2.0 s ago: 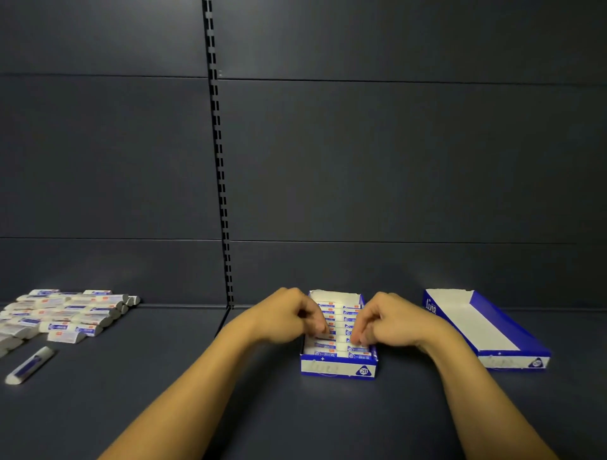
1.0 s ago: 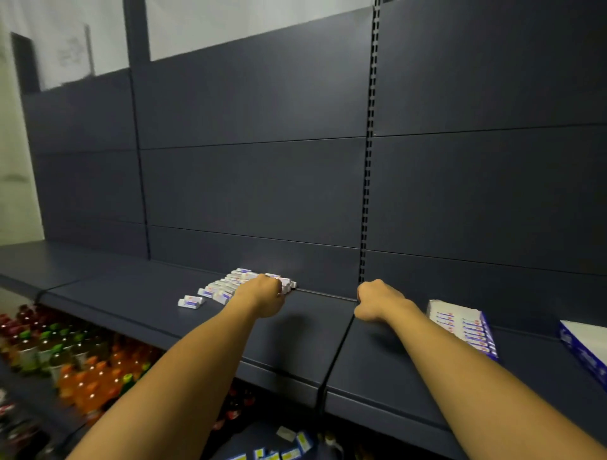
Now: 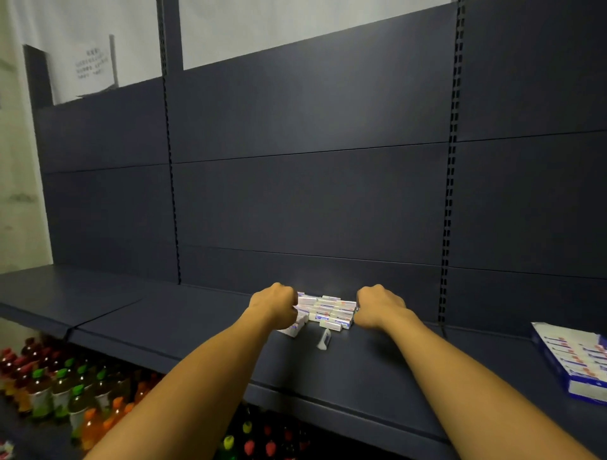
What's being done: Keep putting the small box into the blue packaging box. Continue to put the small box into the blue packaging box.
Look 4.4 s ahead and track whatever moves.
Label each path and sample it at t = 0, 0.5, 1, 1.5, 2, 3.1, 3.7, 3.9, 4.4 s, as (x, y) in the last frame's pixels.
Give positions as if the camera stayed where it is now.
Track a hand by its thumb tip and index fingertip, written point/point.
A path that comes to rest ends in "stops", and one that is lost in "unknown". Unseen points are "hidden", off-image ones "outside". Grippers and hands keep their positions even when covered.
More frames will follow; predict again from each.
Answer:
small white box with blue label: hidden (295, 292) (295, 292) (292, 294) (289, 296) (289, 281) (327, 279) (346, 286) (413, 330)
small white box with blue label: hidden hidden (349, 307) (349, 307) (349, 307) (332, 307) (371, 300) (396, 308) (494, 376)
left hand: (289, 309)/(293, 304) (274, 286)/(277, 289) (282, 285)/(289, 290) (283, 292)/(290, 296) (286, 294)/(290, 295) (286, 282)/(291, 281) (326, 279)/(330, 278) (343, 285)/(347, 283) (399, 323)/(409, 323)
right hand: (364, 314)/(364, 312) (353, 293)/(349, 290) (364, 299)/(360, 295) (349, 296)/(342, 295) (343, 301)/(339, 303) (330, 306)/(325, 302) (364, 298)/(362, 295) (390, 309)/(387, 306) (504, 378)/(497, 372)

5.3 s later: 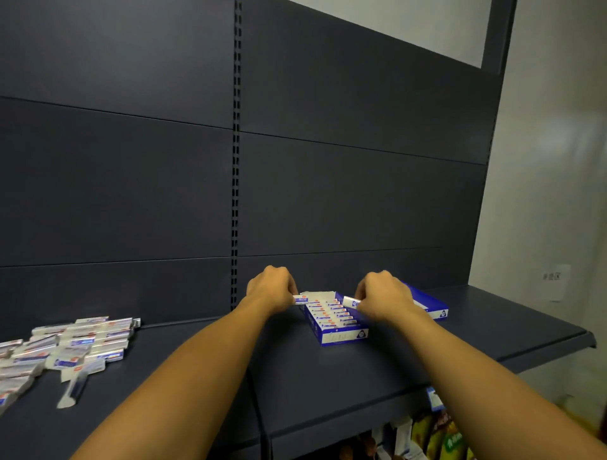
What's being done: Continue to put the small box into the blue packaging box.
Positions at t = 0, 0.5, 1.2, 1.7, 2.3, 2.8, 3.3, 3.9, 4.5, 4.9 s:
small white box with blue label: (300, 300) (316, 286) (319, 291) (318, 296) (319, 295) (319, 298) (321, 296) hidden hidden hidden
small white box with blue label: (352, 303) (351, 291) (335, 286) (333, 286) (331, 294) (331, 297) (336, 296) hidden hidden hidden
left hand: (291, 297)/(293, 297) (307, 288)/(308, 288) (306, 293)/(310, 292) (302, 293)/(307, 294) (304, 294)/(308, 295) (303, 294)/(308, 295) (261, 283)/(261, 284) (129, 322)/(125, 327) outside outside
right hand: (359, 305)/(357, 300) (352, 293)/(353, 289) (336, 290)/(334, 287) (334, 289)/(332, 285) (330, 296)/(328, 292) (329, 298)/(326, 294) (314, 278)/(307, 269) (261, 303)/(248, 300) (162, 332)/(155, 326) (124, 332)/(117, 326)

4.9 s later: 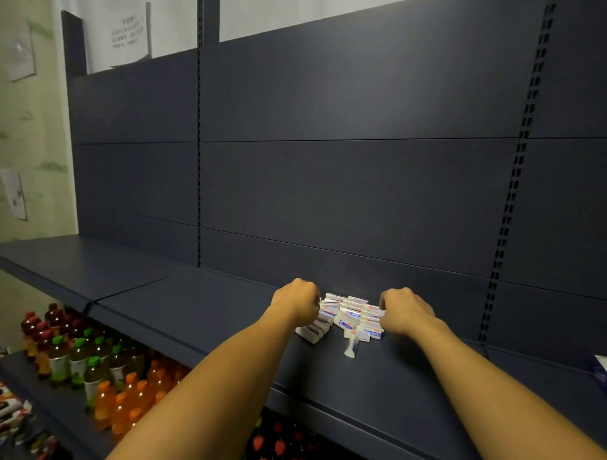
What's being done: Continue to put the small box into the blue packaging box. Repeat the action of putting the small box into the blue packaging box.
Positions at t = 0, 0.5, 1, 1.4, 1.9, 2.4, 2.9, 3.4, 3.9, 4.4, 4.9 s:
small white box with blue label: hidden hidden hidden (334, 303) (331, 292) (314, 284) (318, 285) (334, 279) (362, 297) (414, 320) (483, 359)
small white box with blue label: hidden hidden (372, 317) (372, 317) (372, 317) (369, 318) (368, 318) (378, 295) (407, 319) (478, 359) (594, 418)
left hand: (309, 301)/(312, 305) (306, 286)/(312, 289) (316, 294)/(322, 296) (328, 306)/(332, 304) (325, 298)/(327, 291) (307, 290)/(309, 282) (311, 291)/(315, 281) (329, 288)/(330, 279) (360, 306)/(356, 297) (406, 325)/(409, 314) (471, 361)/(471, 348)
right hand: (391, 319)/(385, 313) (379, 301)/(372, 295) (389, 307)/(381, 300) (390, 306)/(381, 300) (388, 305)/(379, 301) (380, 321)/(375, 318) (374, 328)/(375, 318) (378, 303)/(387, 296) (404, 328)/(416, 322) (487, 371)/(494, 364) (606, 431)/(606, 420)

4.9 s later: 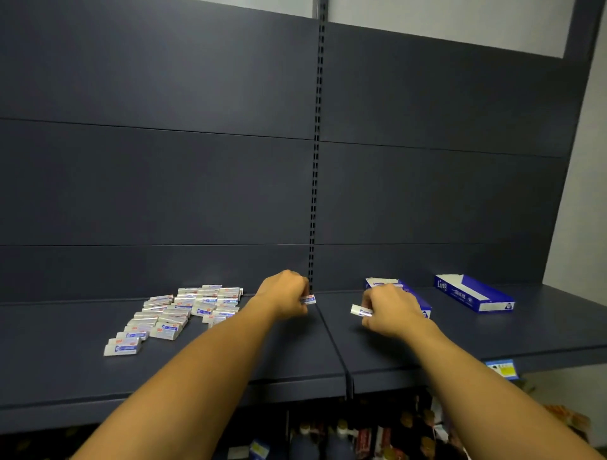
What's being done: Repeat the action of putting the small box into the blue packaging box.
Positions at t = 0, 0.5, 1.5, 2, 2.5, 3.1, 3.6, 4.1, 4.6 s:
small white box with blue label: (308, 300) (339, 278) (377, 273) (382, 283) (381, 284) (379, 285) (380, 285) hidden hidden
small white box with blue label: (361, 311) (393, 287) (396, 278) (397, 280) (394, 285) (393, 286) (393, 286) hidden hidden
left hand: (302, 303)/(301, 295) (334, 283)/(332, 275) (377, 274)/(376, 268) (379, 282)/(381, 276) (378, 285)/(378, 279) (375, 286)/(376, 282) (375, 283)/(375, 280) (338, 278)/(336, 276) (303, 285)/(297, 287)
right hand: (366, 315)/(366, 310) (396, 292)/(396, 285) (397, 279)/(393, 274) (399, 283)/(397, 276) (395, 285)/(393, 278) (395, 288)/(393, 280) (395, 289)/(392, 280) (387, 281)/(379, 272) (372, 286)/(365, 283)

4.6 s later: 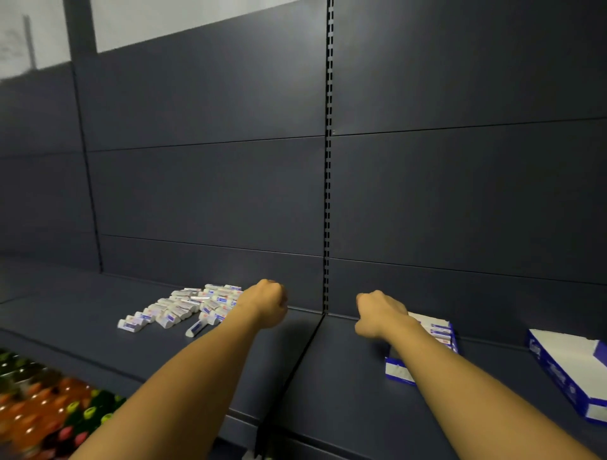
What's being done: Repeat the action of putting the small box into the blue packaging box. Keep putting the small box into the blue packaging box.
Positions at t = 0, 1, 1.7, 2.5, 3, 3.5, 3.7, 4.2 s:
small white box with blue label: hidden hidden hidden (200, 291) (192, 284) (188, 282) (187, 278) (204, 274)
small white box with blue label: hidden hidden (212, 310) (212, 310) (212, 310) (210, 310) (206, 304) (230, 285)
left hand: (279, 302)/(280, 303) (173, 309)/(181, 304) (175, 289)/(185, 286) (188, 301)/(196, 297) (182, 284)/(189, 280) (180, 282)/(185, 278) (178, 278)/(184, 274) (193, 275)/(200, 269)
right hand: (368, 321)/(365, 316) (233, 320)/(236, 310) (228, 292)/(226, 289) (223, 298)/(220, 295) (203, 304)/(200, 303) (194, 315)/(207, 299) (195, 303)/(199, 294) (215, 289)/(217, 282)

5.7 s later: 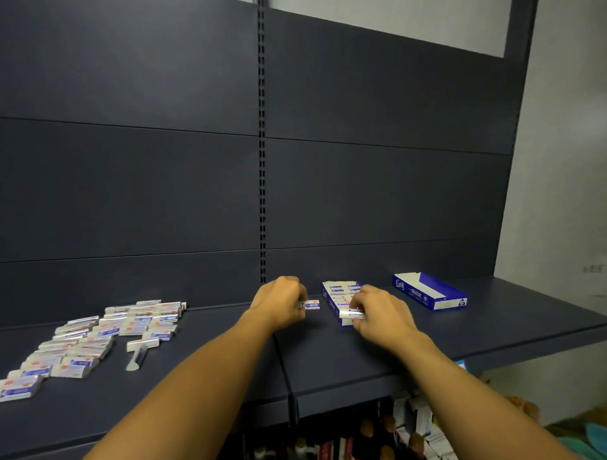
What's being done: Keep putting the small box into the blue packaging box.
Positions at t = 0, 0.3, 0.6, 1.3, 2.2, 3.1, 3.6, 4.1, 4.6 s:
small white box with blue label: (309, 304) (325, 287) (333, 279) (338, 284) (338, 288) (339, 287) (338, 286) hidden hidden
small white box with blue label: (351, 313) (364, 292) (366, 282) (357, 279) (356, 286) (353, 290) (355, 285) hidden hidden
left hand: (300, 305)/(304, 299) (319, 288)/(319, 282) (333, 281)/(328, 273) (336, 285)/(334, 278) (336, 292)/(335, 285) (334, 291)/(336, 286) (332, 286)/(331, 280) (252, 292)/(252, 289) (144, 323)/(143, 319)
right hand: (355, 317)/(351, 306) (365, 295)/(363, 284) (365, 284)/(364, 276) (356, 282)/(356, 276) (354, 289)/(354, 281) (353, 295)/(351, 286) (355, 288)/(353, 279) (317, 292)/(308, 288) (258, 302)/(256, 302)

